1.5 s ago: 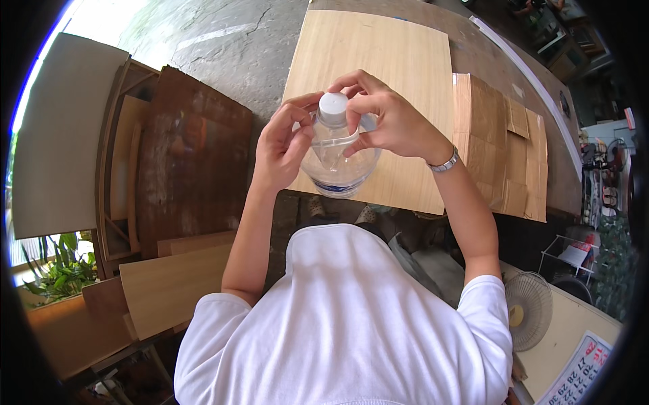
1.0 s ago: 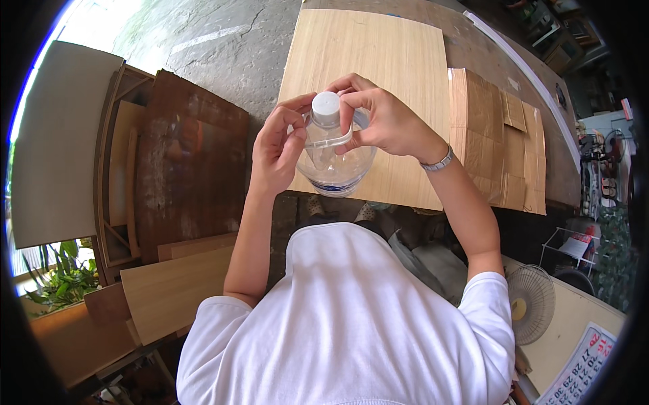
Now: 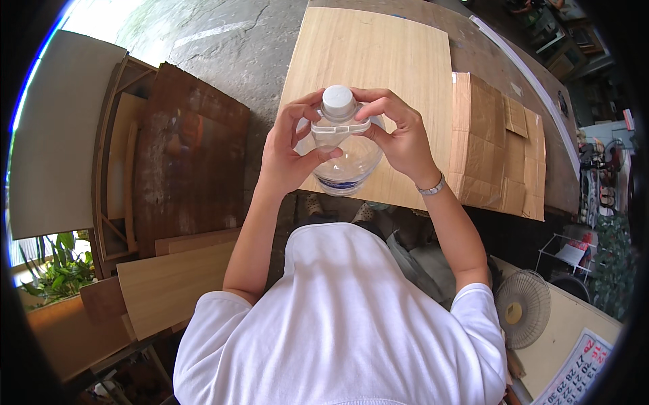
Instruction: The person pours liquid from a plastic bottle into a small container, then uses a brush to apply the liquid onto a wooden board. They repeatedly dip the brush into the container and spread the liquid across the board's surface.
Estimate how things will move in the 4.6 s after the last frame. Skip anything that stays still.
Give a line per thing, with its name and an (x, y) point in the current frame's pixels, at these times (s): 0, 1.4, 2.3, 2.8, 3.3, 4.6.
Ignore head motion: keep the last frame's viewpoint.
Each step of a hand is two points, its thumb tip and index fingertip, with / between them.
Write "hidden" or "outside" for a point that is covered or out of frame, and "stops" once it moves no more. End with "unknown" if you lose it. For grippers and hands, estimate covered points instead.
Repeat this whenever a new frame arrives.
large clear plastic bottle with blue label: (342, 150) (344, 153) (346, 146) (352, 140) (418, 81) (467, 97)
left hand: (343, 154)/(317, 114) (343, 136)/(315, 123) (349, 146)/(328, 104) (362, 125)/(343, 67) (437, 63)/(435, 16) (399, 97)/(383, 83)
right hand: (355, 131)/(359, 120) (361, 141)/(352, 125) (367, 148)/(379, 122) (393, 125)/(406, 98) (471, 196)/(465, 191) (445, 186)/(455, 175)

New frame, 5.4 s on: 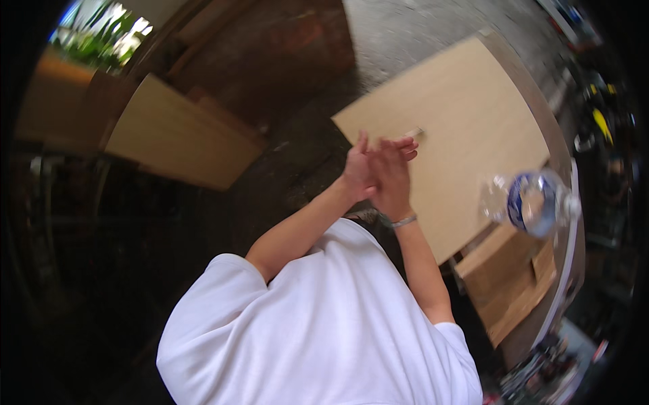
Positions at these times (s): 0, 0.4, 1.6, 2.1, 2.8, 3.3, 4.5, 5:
long clear glass strip: hidden hidden hidden hidden hidden hidden (163, 377) (143, 370)
left hand: (365, 127)/(410, 135) (283, 142)/(293, 108) (162, 190)/(153, 187) (140, 259)/(138, 233) (169, 323)/(171, 320) (160, 378)/(164, 384) (168, 390)/(168, 391) (143, 372)/(145, 374)
right hand: (375, 172)/(389, 141) (306, 116)/(288, 109) (144, 176)/(154, 188) (146, 237)/(144, 232) (136, 266)/(137, 261) (136, 295)/(138, 293) (149, 338)/(152, 341) (159, 349)/(165, 357)

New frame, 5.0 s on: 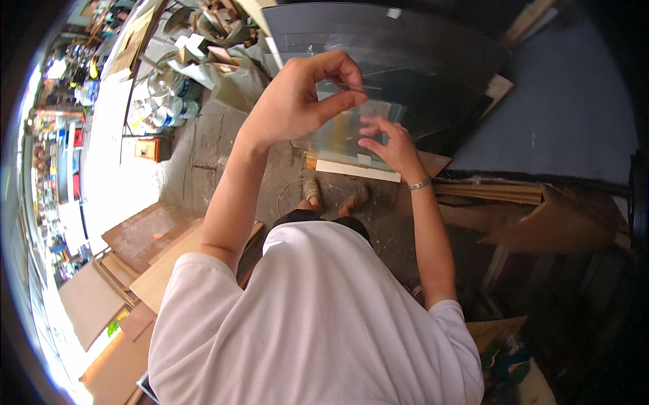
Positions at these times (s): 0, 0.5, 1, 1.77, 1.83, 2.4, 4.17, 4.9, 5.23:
long clear glass strip: (360, 104) (221, 117) (120, 163) (117, 169) (119, 167) (123, 168) (127, 145) (122, 144) (121, 146)
left hand: (359, 99)/(353, 87) (142, 122)/(131, 89) (177, 220)/(185, 214) (161, 224)/(162, 223) (162, 224)/(162, 224) (157, 209)/(158, 209) (142, 156)/(145, 157) (140, 155)/(143, 155) (138, 154)/(140, 155)
right hand: (362, 142)/(365, 120) (242, 128)/(240, 124) (70, 114)/(73, 110) (82, 130)/(85, 127) (87, 133)/(89, 131) (107, 146)/(107, 145) (131, 98)/(126, 99) (143, 79)/(147, 81) (138, 85)/(142, 86)

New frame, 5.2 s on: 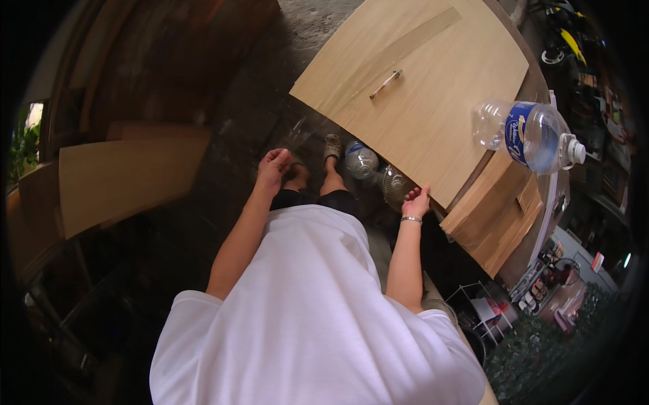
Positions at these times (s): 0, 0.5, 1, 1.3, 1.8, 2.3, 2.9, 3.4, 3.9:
long clear glass strip: (360, 77) (374, 73) (375, 73) (392, 76) (393, 77) (394, 75) (395, 75) (394, 79) (388, 84)
pen-shaped metal glass cutter: (385, 84) (385, 84) (385, 91) (428, 100) (388, 115) (383, 96) (371, 111) (362, 115) (382, 116)
left hand: (286, 150)/(284, 150) (301, 145)/(298, 146) (303, 148)/(299, 149) (330, 146)/(328, 145) (347, 134)/(344, 134) (345, 130)/(342, 129) (348, 130)/(345, 129) (349, 130)/(347, 131) (342, 139)/(341, 139)
right hand: (429, 186)/(422, 187) (421, 155)/(418, 162) (392, 89)/(390, 83) (421, 99)/(423, 97) (374, 111)/(367, 111) (365, 101)/(364, 95) (352, 117)/(356, 113) (348, 120)/(353, 117) (359, 119)/(362, 119)

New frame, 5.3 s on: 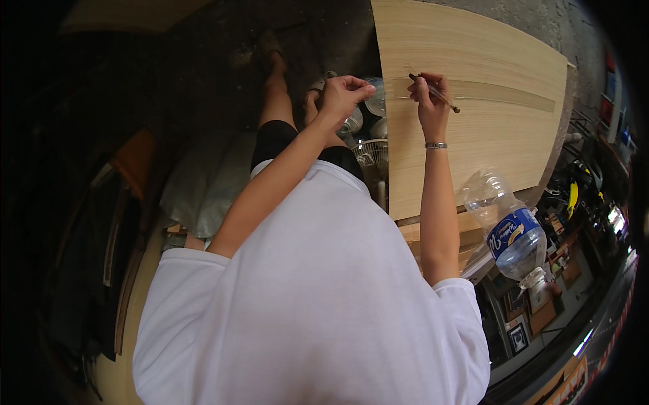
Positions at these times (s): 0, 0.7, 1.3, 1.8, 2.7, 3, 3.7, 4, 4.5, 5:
long clear glass strip: (458, 89) (459, 89) (445, 87) (446, 87) (439, 86) (441, 87) (434, 88) (429, 90) (432, 89) (427, 92)
pen-shaped metal glass cutter: (435, 92) (417, 85) (428, 85) (415, 87) (422, 88) (418, 85) (435, 89) (431, 88) (416, 86) (432, 104)
left hand: (372, 88)/(368, 87) (383, 89)/(377, 86) (344, 88)/(342, 85) (376, 87)/(368, 85) (349, 87)/(349, 84) (375, 85)/(367, 81) (354, 89)/(352, 87) (349, 89)/(347, 86) (377, 87)/(370, 83) (367, 90)/(363, 86)
right hand: (419, 77)/(419, 76) (401, 80)/(407, 79) (413, 71)/(411, 70) (398, 80)/(404, 81) (407, 76)/(406, 76) (401, 77)/(405, 80) (421, 78)/(418, 79) (416, 75)/(415, 75) (398, 77)/(406, 79) (412, 90)/(411, 91)

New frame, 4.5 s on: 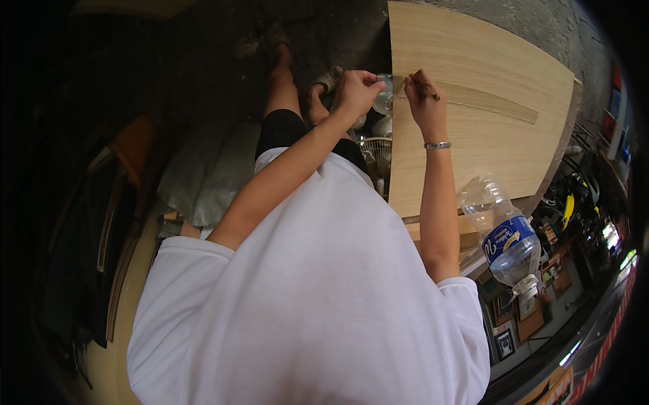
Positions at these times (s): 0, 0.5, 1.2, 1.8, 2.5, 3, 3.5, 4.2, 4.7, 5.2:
long clear glass strip: (439, 92) (434, 95) (434, 90) (427, 91) (422, 92) (420, 91) (405, 91) stops
pen-shaped metal glass cutter: (424, 88) (438, 107) (428, 93) (424, 115) (431, 97) (421, 87) (438, 100) (432, 97) (420, 91) (433, 114)
left hand: (385, 86)/(377, 81) (375, 88)/(370, 84) (384, 87)/(376, 83) (382, 88)/(376, 84) (379, 88)/(371, 84) (386, 89)/(381, 84) (358, 91)/(356, 88) (372, 88)/(367, 85) (383, 92)/(376, 87) (375, 90)/(371, 86)
right hand: (407, 78)/(414, 81) (420, 92)/(419, 93) (412, 81)/(415, 82) (411, 99)/(413, 101) (416, 83)/(417, 85) (405, 80)/(411, 82) (428, 85)/(425, 84) (416, 83)/(416, 84) (404, 81)/(410, 83) (415, 99)/(415, 103)

